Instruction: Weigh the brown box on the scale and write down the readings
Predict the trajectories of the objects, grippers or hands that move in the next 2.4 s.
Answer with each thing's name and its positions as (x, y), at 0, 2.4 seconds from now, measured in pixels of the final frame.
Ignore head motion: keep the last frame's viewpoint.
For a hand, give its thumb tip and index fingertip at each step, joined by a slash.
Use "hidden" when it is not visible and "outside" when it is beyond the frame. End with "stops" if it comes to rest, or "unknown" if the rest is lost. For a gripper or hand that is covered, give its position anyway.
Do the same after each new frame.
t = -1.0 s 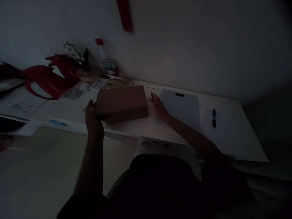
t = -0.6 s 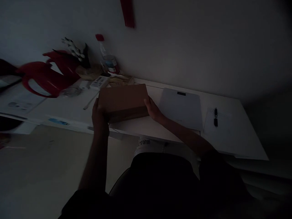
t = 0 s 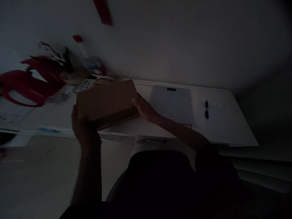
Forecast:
brown cardboard box: (108, 104) (174, 97)
left hand: (88, 116)/(76, 104) (150, 86)/(146, 82)
right hand: (132, 96)/(129, 91) (215, 93)/(201, 93)

